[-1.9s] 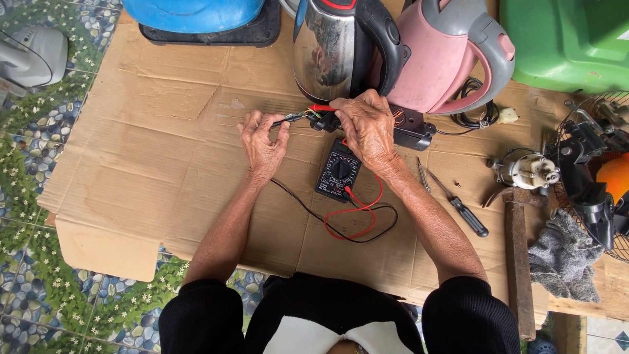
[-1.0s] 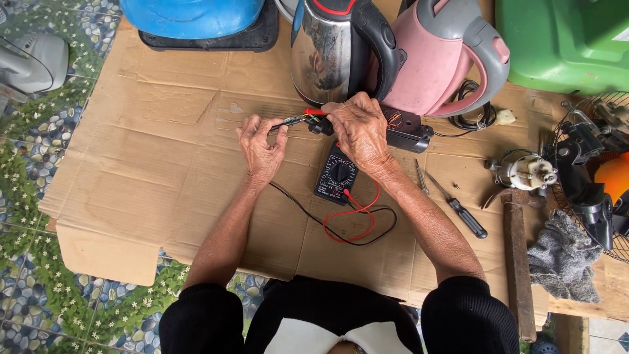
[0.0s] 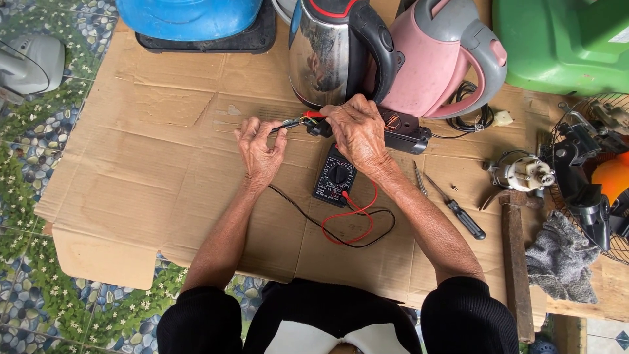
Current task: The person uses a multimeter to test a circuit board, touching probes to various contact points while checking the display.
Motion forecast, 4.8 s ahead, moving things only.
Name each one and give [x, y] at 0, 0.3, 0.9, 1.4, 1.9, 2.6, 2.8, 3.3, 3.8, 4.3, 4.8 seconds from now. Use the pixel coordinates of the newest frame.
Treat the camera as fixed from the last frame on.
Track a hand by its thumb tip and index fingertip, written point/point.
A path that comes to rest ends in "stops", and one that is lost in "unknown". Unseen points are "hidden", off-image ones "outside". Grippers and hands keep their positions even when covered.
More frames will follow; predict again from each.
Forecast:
red multimeter probe: [321, 115] [320, 115] [320, 120] [319, 121] [320, 121] [324, 120] [323, 120] [343, 111] [330, 116] [323, 118] [324, 117]
right hand: [326, 115]/[323, 115] [325, 115]/[322, 116] [325, 119]/[325, 122] [325, 122]/[325, 125] [329, 120]/[328, 123] [334, 120]/[328, 119] [332, 118]/[332, 120] [354, 113]/[349, 111] [338, 112]/[335, 114] [330, 117]/[325, 115] [329, 116]/[327, 116]

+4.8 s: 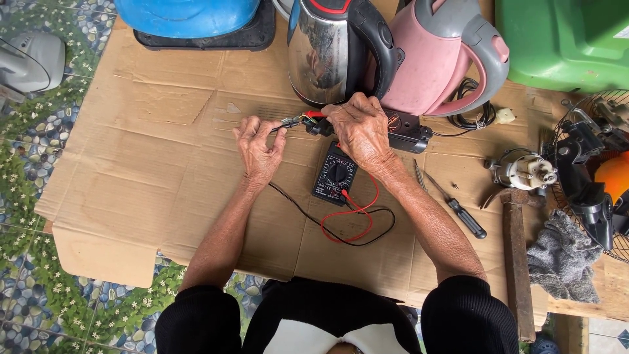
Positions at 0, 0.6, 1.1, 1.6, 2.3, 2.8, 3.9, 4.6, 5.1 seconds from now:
black multimeter probe: [280, 127] [282, 127] [281, 127] [278, 124] [277, 123] [276, 122] [275, 120] [279, 123] [280, 157]
red multimeter probe: [322, 114] [322, 115] [322, 116] [323, 115] [323, 112] [323, 112] [321, 114] [346, 116] [398, 177]
left hand: [283, 130]/[281, 128] [284, 130]/[281, 127] [284, 130]/[282, 127] [281, 127]/[278, 126] [278, 125]/[276, 124] [277, 123]/[276, 121] [276, 122]/[275, 118] [278, 126]/[277, 123] [281, 161]/[279, 154]
right hand: [328, 113]/[325, 113] [329, 114]/[327, 115] [328, 114]/[330, 117] [329, 115]/[328, 116] [330, 111]/[329, 112] [330, 113]/[330, 115] [328, 113]/[333, 122] [363, 120]/[355, 117] [404, 184]/[408, 180]

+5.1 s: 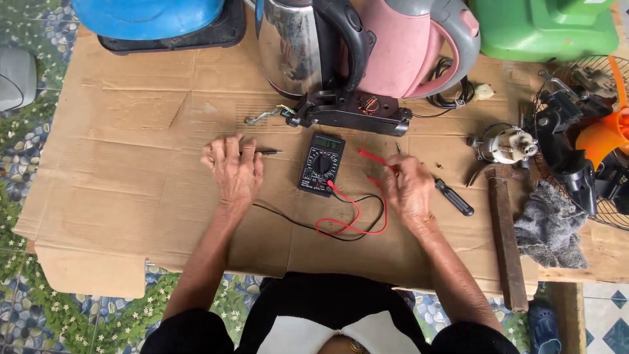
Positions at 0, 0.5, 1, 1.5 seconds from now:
red multimeter probe: [377, 159] [397, 149] [404, 156] [404, 156]
black digital multimeter: [321, 164] [321, 164] [320, 165] [311, 172]
left hand: [259, 156]/[256, 148] [318, 183]/[296, 140] [307, 158]/[308, 152] [292, 153]/[300, 148]
right hand: [384, 166]/[388, 162] [360, 171]/[358, 153] [337, 168]/[340, 136] [331, 174]/[332, 142]

